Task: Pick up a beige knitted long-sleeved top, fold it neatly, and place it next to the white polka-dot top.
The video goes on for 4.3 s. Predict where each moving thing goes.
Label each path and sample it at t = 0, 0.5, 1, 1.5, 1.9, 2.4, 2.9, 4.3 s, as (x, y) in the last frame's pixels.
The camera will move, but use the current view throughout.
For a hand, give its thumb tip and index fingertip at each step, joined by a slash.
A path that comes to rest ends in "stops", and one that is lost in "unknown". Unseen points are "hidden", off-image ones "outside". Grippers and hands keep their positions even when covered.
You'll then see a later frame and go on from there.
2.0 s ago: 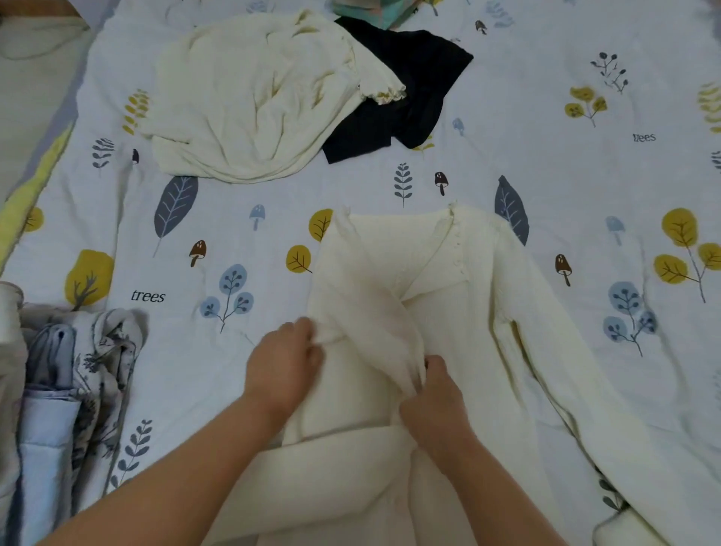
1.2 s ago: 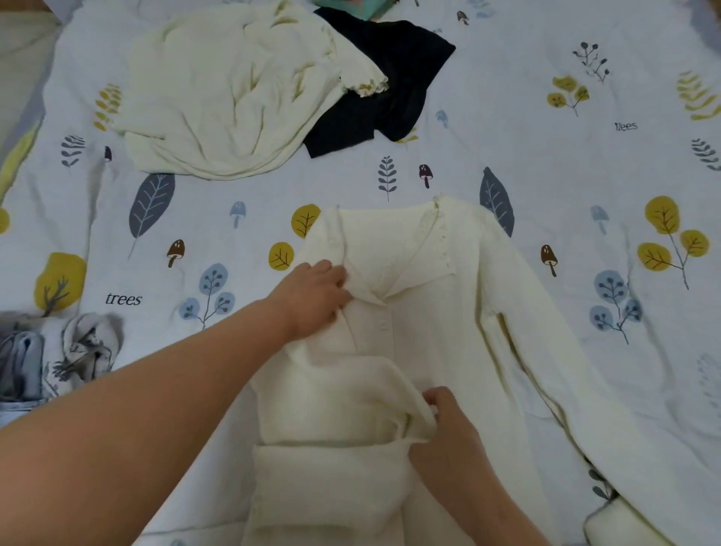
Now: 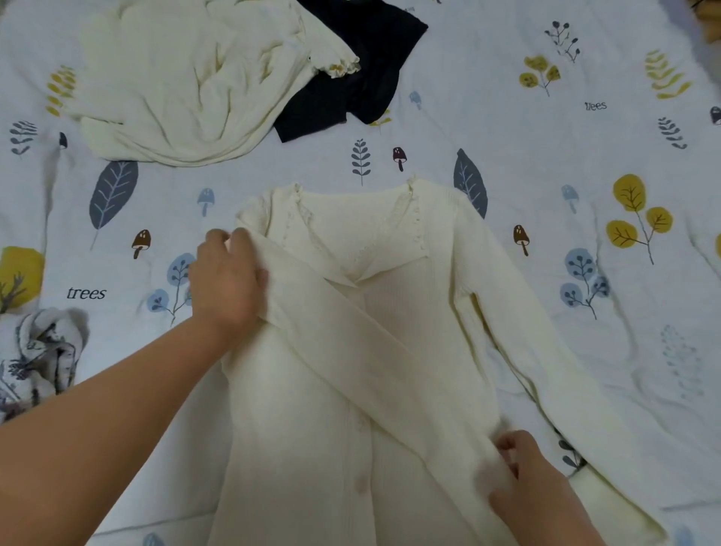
cream button-up knitted top: (360, 371) (367, 369) (366, 386) (400, 438) (364, 385) (357, 387) (356, 377) (359, 346)
left hand: (253, 274)/(240, 242) (334, 299)/(321, 264) (371, 333)/(371, 298) (474, 286)/(491, 343) (334, 360)/(323, 372) (297, 379)/(318, 385) (274, 404)/(271, 423) (259, 237)/(223, 207)
right hand: (490, 481)/(490, 447) (481, 494)/(502, 446) (603, 426)/(603, 402) (496, 367)/(514, 358) (386, 400)/(377, 371) (349, 463)/(337, 451) (436, 317)/(439, 316) (466, 212)/(503, 190)

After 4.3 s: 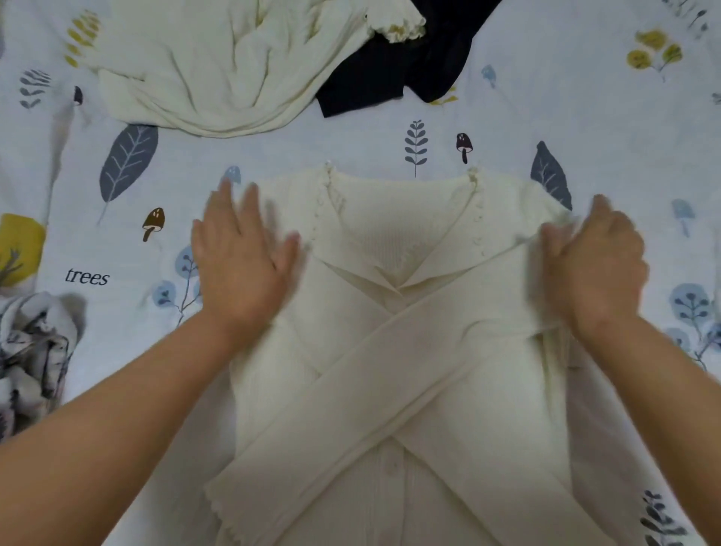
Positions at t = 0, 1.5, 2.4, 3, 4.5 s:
cream button-up knitted top: (397, 377) (398, 421) (400, 289) (396, 279) (293, 360)
left hand: (289, 231)/(250, 190) outside/(266, 489) (264, 239)/(264, 253) (257, 249)/(196, 247) (243, 303)/(260, 286)
right hand: (550, 224)/(602, 199) outside/(547, 524) (554, 251)/(556, 265) (540, 269)/(589, 260) (188, 403)/(199, 333)

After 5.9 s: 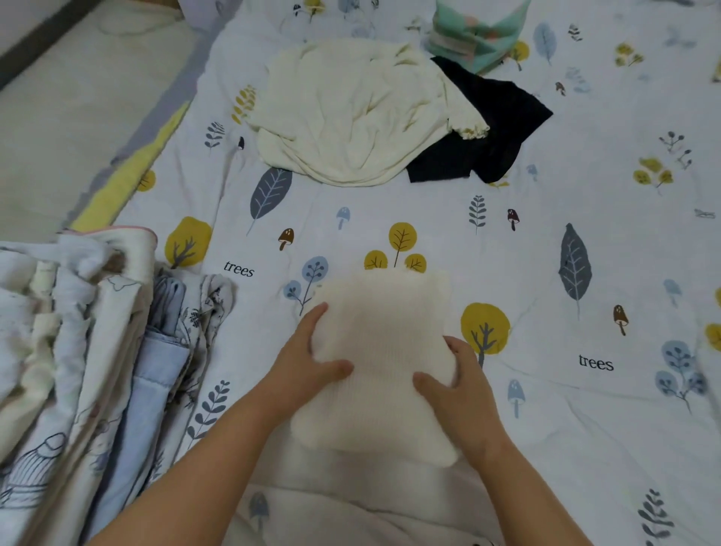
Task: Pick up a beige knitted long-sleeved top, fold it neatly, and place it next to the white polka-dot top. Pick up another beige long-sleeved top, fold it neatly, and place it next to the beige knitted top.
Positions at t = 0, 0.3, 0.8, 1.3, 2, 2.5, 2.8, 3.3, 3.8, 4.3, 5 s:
cream button-up knitted top: (380, 362) (352, 380) hidden outside outside outside stops
cream top with brown lacing: (355, 110) (355, 110) (355, 110) (355, 110) (355, 110) (355, 110) (355, 110) (355, 110) (355, 110) (362, 140) outside
left hand: (352, 363)/(327, 300) (319, 362)/(289, 265) unknown
right hand: (414, 377)/(432, 339) (419, 387)/(443, 333) outside outside outside outside outside (423, 215)/(414, 200) (436, 219)/(425, 206) (421, 249)/(420, 216) unknown

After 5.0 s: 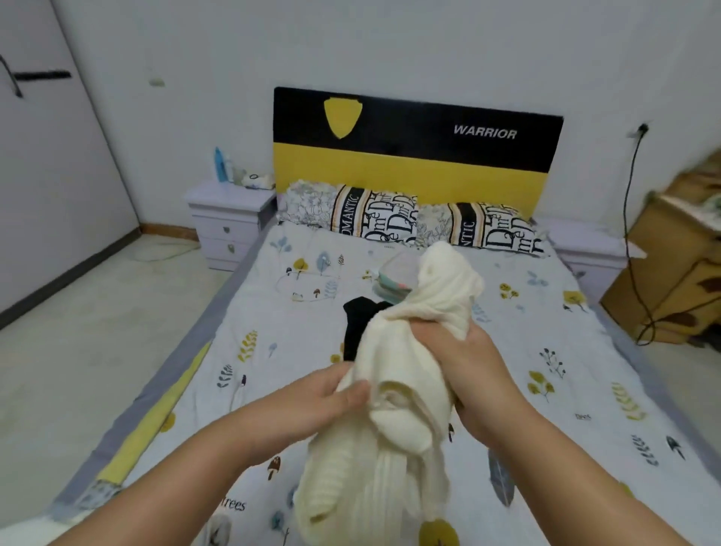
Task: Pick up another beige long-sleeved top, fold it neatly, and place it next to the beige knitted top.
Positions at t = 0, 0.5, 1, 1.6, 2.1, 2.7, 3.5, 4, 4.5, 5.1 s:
cream top with brown lacing: (389, 411) (393, 450) outside outside hidden hidden outside outside outside outside
left hand: (386, 384)/(390, 373) (353, 193)/(410, 185) (515, 277)/(471, 232) (239, 403)/(273, 364) (213, 352)/(205, 388) (150, 418)/outside (314, 474)/(281, 502) (344, 414)/(337, 423) (325, 466)/(301, 451) (332, 500)/(329, 471)
right hand: (403, 323)/(406, 313) (548, 432)/(511, 418) outside outside unknown

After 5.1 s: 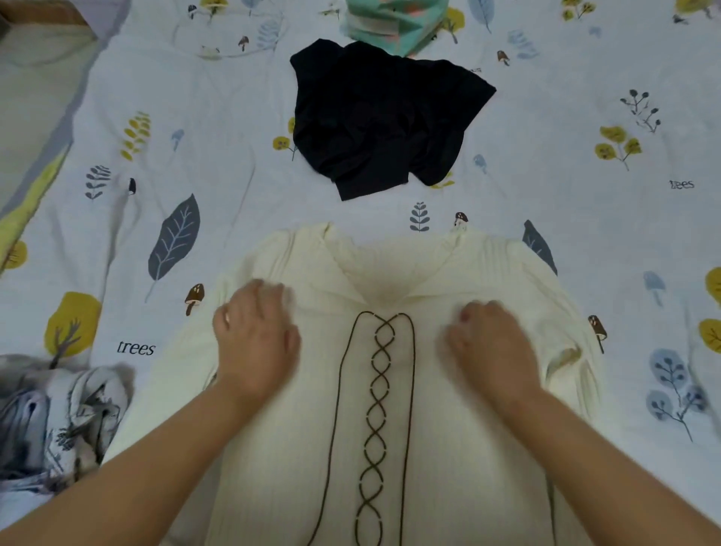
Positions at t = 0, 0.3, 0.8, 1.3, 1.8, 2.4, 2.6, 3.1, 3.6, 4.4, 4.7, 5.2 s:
cream top with brown lacing: (377, 405) (378, 413) (383, 433) (403, 489) (415, 447) (419, 466) (407, 472) (405, 465) (397, 438) (393, 444) (389, 453) (423, 533)
left hand: (281, 333)/(272, 297) (291, 381)/(288, 346) (175, 395)/(168, 402) (331, 373)/(353, 378) (266, 458)/(249, 444) (261, 459)/(251, 475) (193, 477)/(202, 476) (320, 361)/(344, 322) (247, 312)/(249, 302) (347, 385)/(334, 333) (384, 449)/(392, 390) outside
right hand: (453, 324)/(464, 325) (423, 316)/(421, 325) (417, 366)/(427, 334) (312, 485)/(302, 431) (391, 424)/(454, 406) (469, 469)/(498, 436) (452, 513)/(480, 447) outside/(428, 488) (412, 482)/(453, 487) (467, 519)/(492, 478) outside/(626, 527) outside

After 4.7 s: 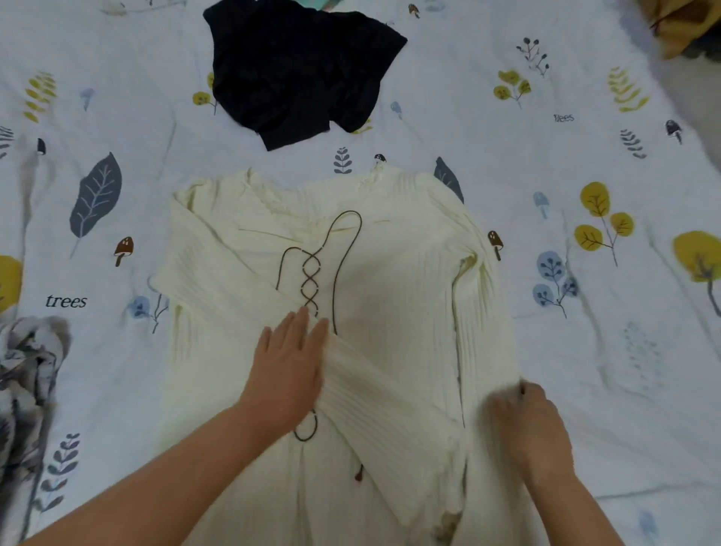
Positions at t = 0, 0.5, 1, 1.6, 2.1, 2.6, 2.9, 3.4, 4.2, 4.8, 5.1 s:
cream top with brown lacing: (321, 360) (324, 376) (312, 372) (311, 364) (314, 349) (318, 333) (316, 333) (318, 355) (315, 364) (310, 279) (313, 243)
left hand: (317, 357)/(321, 308) (474, 388)/(502, 397) (281, 373)/(268, 376) (262, 415)/(244, 392) (231, 395)/(244, 397) (236, 383)/(218, 408) (224, 386)/(210, 366) (240, 445)/(244, 411) (161, 488)/(225, 445) (178, 267)/(186, 267) (169, 178)/(181, 175)
right hand: (502, 403)/(518, 390) (490, 387)/(504, 385) (331, 442)/(347, 389) (269, 445)/(259, 423) (438, 235)/(426, 205) (438, 153)/(444, 146) (358, 263)/(376, 216) (314, 415)/(302, 357) (483, 504)/(423, 441) (436, 290)/(436, 304) (435, 201)/(431, 200)

